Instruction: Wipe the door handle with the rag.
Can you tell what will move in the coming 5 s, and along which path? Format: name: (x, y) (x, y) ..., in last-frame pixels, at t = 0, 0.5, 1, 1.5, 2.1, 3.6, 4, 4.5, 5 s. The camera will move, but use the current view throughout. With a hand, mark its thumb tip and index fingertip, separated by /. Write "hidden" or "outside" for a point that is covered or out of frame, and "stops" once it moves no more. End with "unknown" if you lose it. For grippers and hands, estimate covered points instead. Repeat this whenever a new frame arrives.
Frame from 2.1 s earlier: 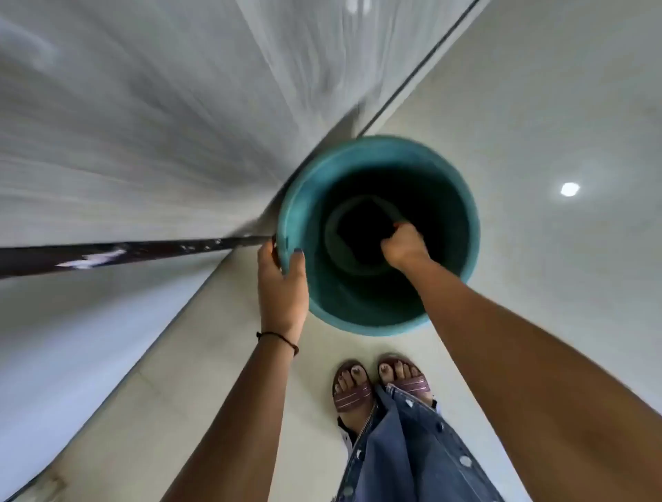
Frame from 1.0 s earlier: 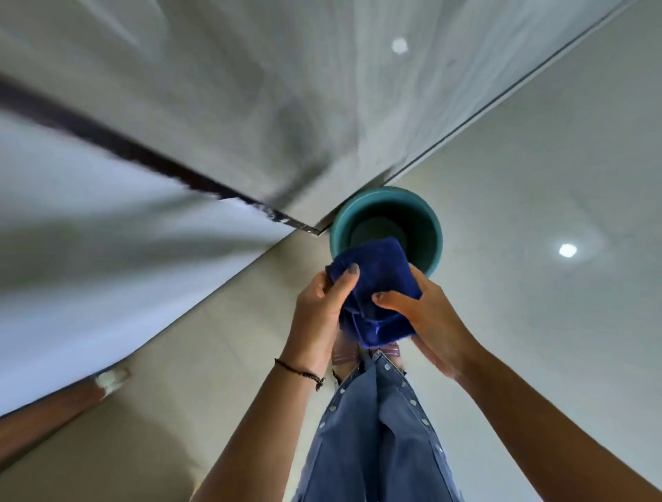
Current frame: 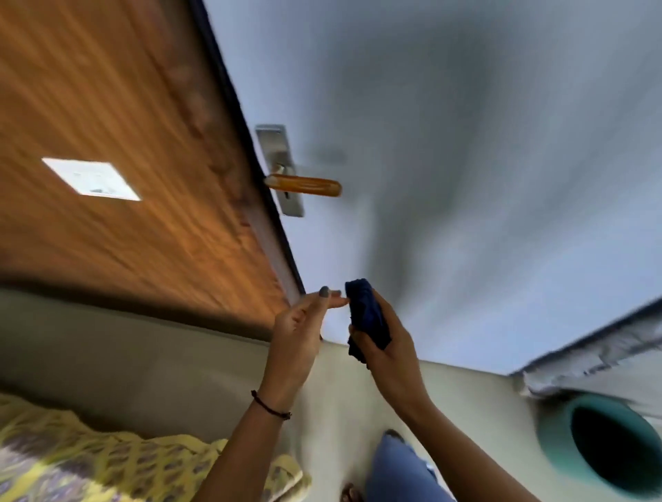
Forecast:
dark blue rag: (365, 317) (277, 169) (271, 179) (280, 181) (269, 181) (307, 200) (268, 197) (281, 198) (314, 221)
left hand: (326, 289)/(346, 294) (216, 155)/(180, 120) (226, 157)/(185, 114) (228, 162)/(186, 117) (228, 160)/(187, 117) (228, 165)/(185, 122) stops
right hand: (355, 332)/(360, 288) (285, 189)/(286, 151) (289, 201)/(280, 166) (281, 192)/(291, 166) (271, 195)/(271, 164) (314, 192)/(319, 190) (272, 190)/(280, 191) (281, 194)/(297, 196) (318, 216)/(354, 223)

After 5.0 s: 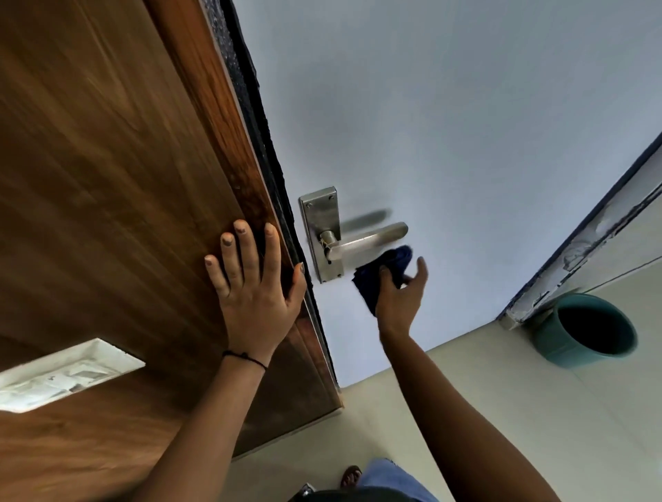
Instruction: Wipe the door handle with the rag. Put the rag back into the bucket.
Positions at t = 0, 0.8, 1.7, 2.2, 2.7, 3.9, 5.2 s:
dark blue rag: (380, 274) (368, 268) (380, 258) (397, 252) (367, 269) (493, 324) outside
left hand: (296, 260)/(263, 225) (295, 260)/(264, 227) (296, 260)/(263, 227) (294, 260)/(263, 227) (296, 261)/(263, 227) (471, 305)/(457, 259) outside
right hand: (389, 268)/(421, 257) (369, 262)/(375, 231) (383, 248)/(386, 222) (408, 236)/(396, 218) (373, 257)/(374, 245) (491, 313)/(513, 285) outside

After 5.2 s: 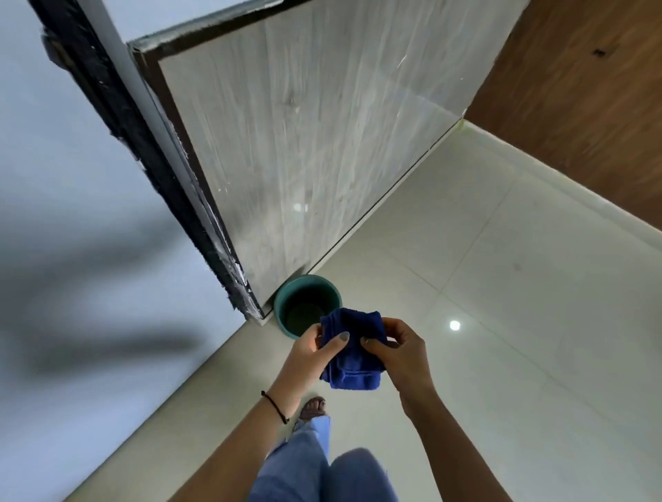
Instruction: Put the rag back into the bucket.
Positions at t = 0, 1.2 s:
dark blue rag: (353, 348) (311, 318)
left hand: (351, 336)/(344, 332) (305, 321)/(306, 317)
right hand: (365, 342)/(368, 324) (318, 315)/(317, 316)

